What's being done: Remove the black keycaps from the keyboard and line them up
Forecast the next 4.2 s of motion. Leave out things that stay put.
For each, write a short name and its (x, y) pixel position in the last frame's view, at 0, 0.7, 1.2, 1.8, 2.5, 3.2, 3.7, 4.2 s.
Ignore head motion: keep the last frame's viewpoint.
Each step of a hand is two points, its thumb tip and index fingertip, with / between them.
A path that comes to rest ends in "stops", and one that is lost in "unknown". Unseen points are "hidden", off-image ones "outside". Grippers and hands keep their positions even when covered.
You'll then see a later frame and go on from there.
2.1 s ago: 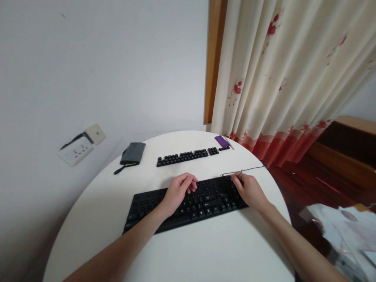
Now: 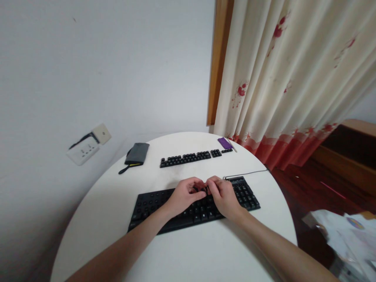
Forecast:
wire keycap puller: (210, 188) (221, 180) (213, 186) (232, 151) stops
black keycap: (204, 189) (203, 186) (203, 185) (228, 155) stops
left hand: (206, 195)/(205, 188) (204, 189)/(204, 183) (203, 188)/(201, 185) (194, 176)/(197, 179) (195, 177)/(198, 183) stops
right hand: (209, 181)/(207, 192) (223, 169)/(216, 179) (205, 189)/(201, 187) (228, 156)/(229, 156) (228, 158)/(229, 158) (227, 156)/(227, 156) stops

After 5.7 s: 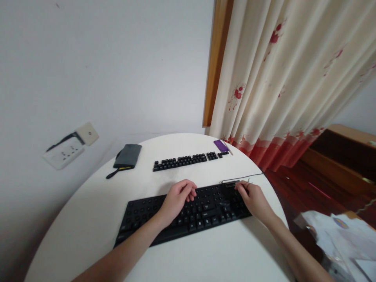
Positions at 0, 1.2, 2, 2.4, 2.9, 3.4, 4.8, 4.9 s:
wire keycap puller: (241, 187) (222, 176) (213, 187) (222, 179) (208, 190) (234, 157) (229, 154) (229, 154)
black keycap: hidden (209, 183) (201, 191) (196, 187) (199, 190) (228, 158) (225, 155) (224, 155)
left hand: (194, 185)/(197, 190) (197, 187)/(199, 184) (201, 195)/(199, 189) (197, 187)/(197, 182) (197, 191)/(195, 188) (192, 181)/(194, 188) (192, 182)/(194, 191) (192, 182)/(194, 191)
right hand: (238, 184)/(236, 190) (218, 169)/(215, 178) (207, 184)/(203, 194) (222, 172)/(214, 179) (201, 194)/(199, 191) (228, 160)/(228, 159) (226, 158)/(228, 158) (225, 158)/(227, 158)

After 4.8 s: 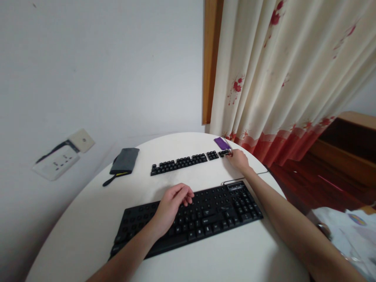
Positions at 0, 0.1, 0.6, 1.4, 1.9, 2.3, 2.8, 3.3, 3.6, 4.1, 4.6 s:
wire keycap puller: (231, 152) (231, 152) (231, 153) (232, 153) (230, 152) (229, 152) (243, 143) (261, 180) (258, 185) (254, 185) (246, 182)
right hand: (228, 156)/(229, 157) (227, 156)/(229, 157) (228, 158)/(229, 158) (230, 158)/(231, 158) (228, 156)/(228, 156) (229, 156)/(228, 156) (240, 141)/(235, 146) (251, 175)/(251, 185) (250, 179)/(250, 189) (247, 177)/(248, 189) (243, 170)/(242, 182)

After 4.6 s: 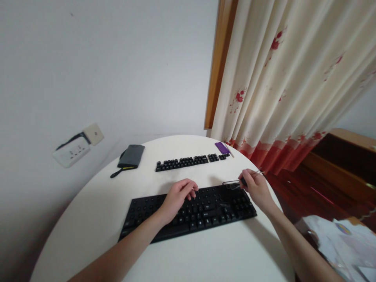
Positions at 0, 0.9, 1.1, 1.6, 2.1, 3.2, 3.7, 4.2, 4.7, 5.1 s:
wire keycap puller: (244, 181) (210, 188) (213, 185) (213, 184) (211, 183) (235, 159) (234, 156) (231, 154) (245, 149) (260, 174)
black keycap: hidden (201, 191) (201, 192) (199, 188) (197, 185) (231, 161) (229, 158) stops
left hand: (195, 184)/(198, 190) (200, 193)/(202, 189) (201, 194)/(204, 190) (201, 194)/(199, 187) (197, 188)/(195, 182) (192, 180)/(195, 191) stops
right hand: (242, 170)/(241, 181) (204, 185)/(203, 193) (208, 180)/(209, 191) (209, 176)/(206, 184) (208, 180)/(204, 183) (232, 163)/(233, 161) (231, 161)/(232, 161) (230, 159)/(230, 159) (241, 148)/(236, 154) (259, 167)/(252, 172)

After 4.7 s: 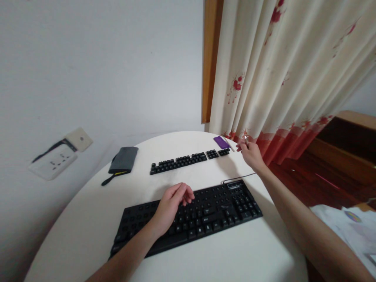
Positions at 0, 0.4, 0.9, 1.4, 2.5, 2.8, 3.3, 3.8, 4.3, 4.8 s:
wire keycap puller: (246, 143) (264, 171) (251, 190) (249, 187) (235, 151) (235, 150) (235, 151) (234, 151) (234, 151) (231, 155)
long black keycap: hidden hidden hidden (249, 196) (232, 153) stops
right hand: (241, 142)/(236, 148) (262, 163)/(254, 168) (243, 188)/(250, 196) (247, 187)/(252, 194) (233, 156)/(235, 156) (232, 156)/(235, 155) (233, 156)/(235, 156) (232, 156)/(234, 155) (232, 156)/(234, 155) (231, 160)/(228, 159)

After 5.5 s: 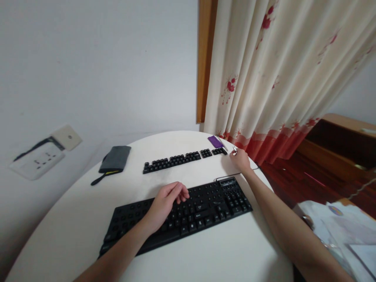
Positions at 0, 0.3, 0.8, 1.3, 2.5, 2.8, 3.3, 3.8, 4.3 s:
wire keycap puller: (234, 152) (233, 153) (237, 148) (237, 147) (169, 207) (167, 210) (165, 215) (152, 224) (165, 214)
left hand: (183, 184)/(188, 196) (183, 184)/(187, 195) (159, 174)/(162, 179) (113, 222)/(121, 213) (157, 201)/(158, 206) (153, 216)/(156, 217) (141, 247)/(154, 232) (142, 244)/(146, 237) (141, 247)/(157, 228)
right hand: (232, 154)/(232, 153) (230, 156)/(231, 155) (235, 147)/(231, 149) (234, 145)/(230, 146) (160, 203)/(168, 213) (158, 209)/(169, 220) (149, 219)/(158, 229) (131, 241)/(144, 244) (157, 210)/(159, 225)

